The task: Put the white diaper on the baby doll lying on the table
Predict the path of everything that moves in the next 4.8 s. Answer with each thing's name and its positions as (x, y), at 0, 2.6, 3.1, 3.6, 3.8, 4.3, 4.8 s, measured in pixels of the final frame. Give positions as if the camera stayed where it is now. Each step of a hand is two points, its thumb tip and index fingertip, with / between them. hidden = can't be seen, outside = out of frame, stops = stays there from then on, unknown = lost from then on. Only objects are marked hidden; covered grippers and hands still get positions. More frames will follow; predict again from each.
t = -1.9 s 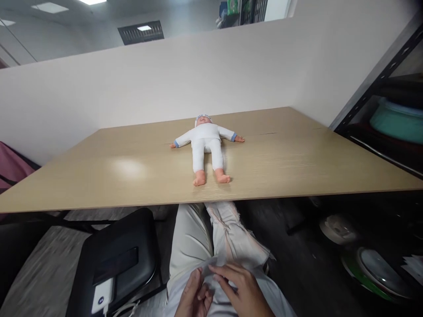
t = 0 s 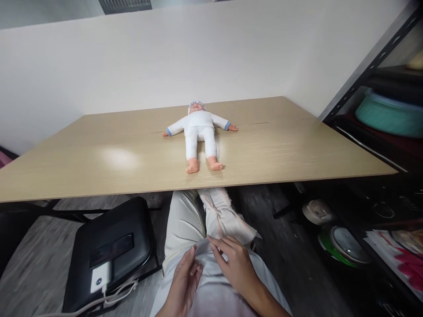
white diaper: (225, 218) hidden (200, 189) (202, 188) (201, 186) stops

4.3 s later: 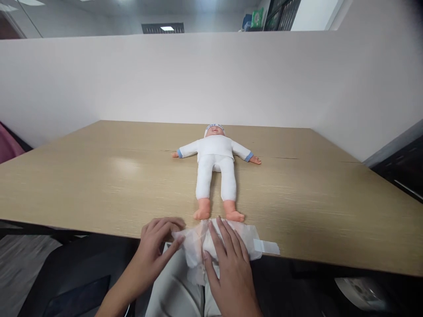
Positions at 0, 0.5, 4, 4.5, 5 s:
white diaper: (215, 247) (215, 244) (207, 187) stops
left hand: (182, 236)/(182, 233) (183, 209)/(191, 197) (217, 161)/(221, 146) (216, 179)/(220, 165) (191, 187)/(199, 177)
right hand: (209, 251)/(208, 226) (208, 251)/(209, 225) (213, 172)/(211, 166) (219, 175)/(223, 158) (233, 178)/(225, 176)

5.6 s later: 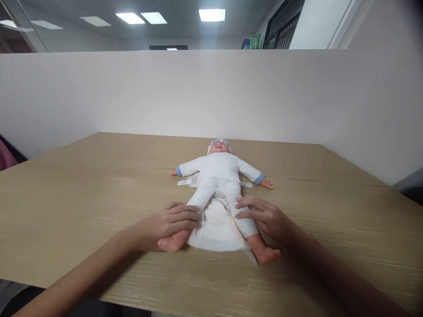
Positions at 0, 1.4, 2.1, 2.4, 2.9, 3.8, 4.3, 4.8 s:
white diaper: (217, 225) (221, 210) (217, 180) (216, 179) (215, 179) (218, 185) (218, 190) (218, 192)
left hand: (183, 243)/(205, 229) (199, 215)/(200, 215) (210, 158)/(204, 166) (209, 160)/(202, 167) (209, 160)/(210, 166) (213, 159)/(216, 158) (242, 178)/(239, 174) (245, 189)/(239, 174)
right hand: (251, 213)/(238, 219) (247, 211)/(237, 212) (230, 163)/(227, 171) (236, 165)/(237, 167) (229, 173)/(223, 159) (246, 186)/(249, 187) (244, 187)/(250, 189) (242, 190)/(252, 193)

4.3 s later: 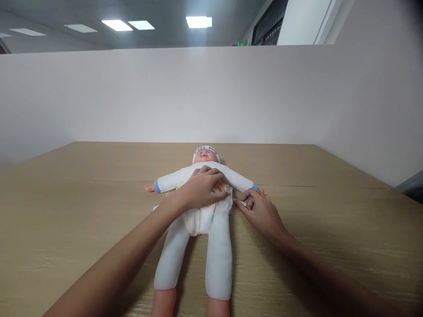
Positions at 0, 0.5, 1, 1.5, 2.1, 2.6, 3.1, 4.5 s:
left hand: (231, 194)/(228, 188) (235, 208)/(228, 188) (233, 209)/(227, 189) (233, 209)/(227, 190) (234, 207)/(228, 188) (232, 205)/(227, 190) (230, 206)/(227, 190) (168, 192)/(168, 191)
right hand: (236, 202)/(243, 203) (234, 204)/(245, 207) (242, 194)/(250, 203) (227, 185)/(234, 195) (224, 185)/(229, 196) (223, 183)/(227, 193) (226, 190)/(222, 191) (231, 207)/(221, 188)

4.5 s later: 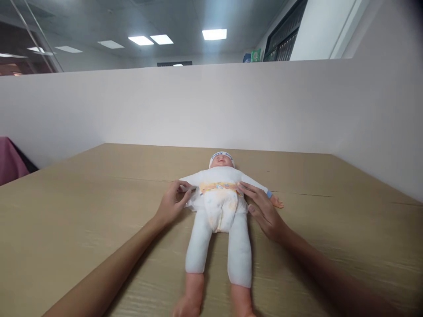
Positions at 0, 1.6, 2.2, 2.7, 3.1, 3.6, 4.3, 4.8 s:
left hand: (191, 190)/(190, 189) (185, 186)/(183, 197) (203, 184)/(200, 195) (205, 178)/(207, 192) (214, 188)/(210, 183) (214, 191)/(215, 186) (212, 192)/(215, 190) (207, 200)/(219, 195)

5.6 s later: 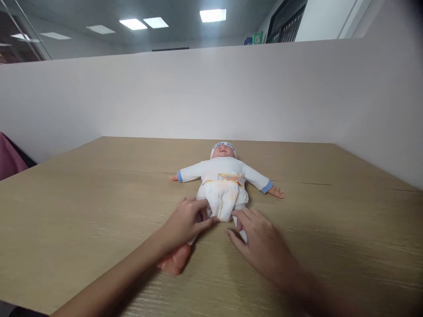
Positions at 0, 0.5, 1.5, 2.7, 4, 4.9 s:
left hand: (218, 219)/(208, 221) (213, 216)/(212, 219) (214, 214)/(202, 207) (216, 214)/(214, 210) stops
right hand: (233, 227)/(234, 228) (231, 232)/(225, 222) (235, 224)/(232, 212) (235, 230)/(229, 219) (238, 213)/(254, 208) (237, 216)/(245, 207)

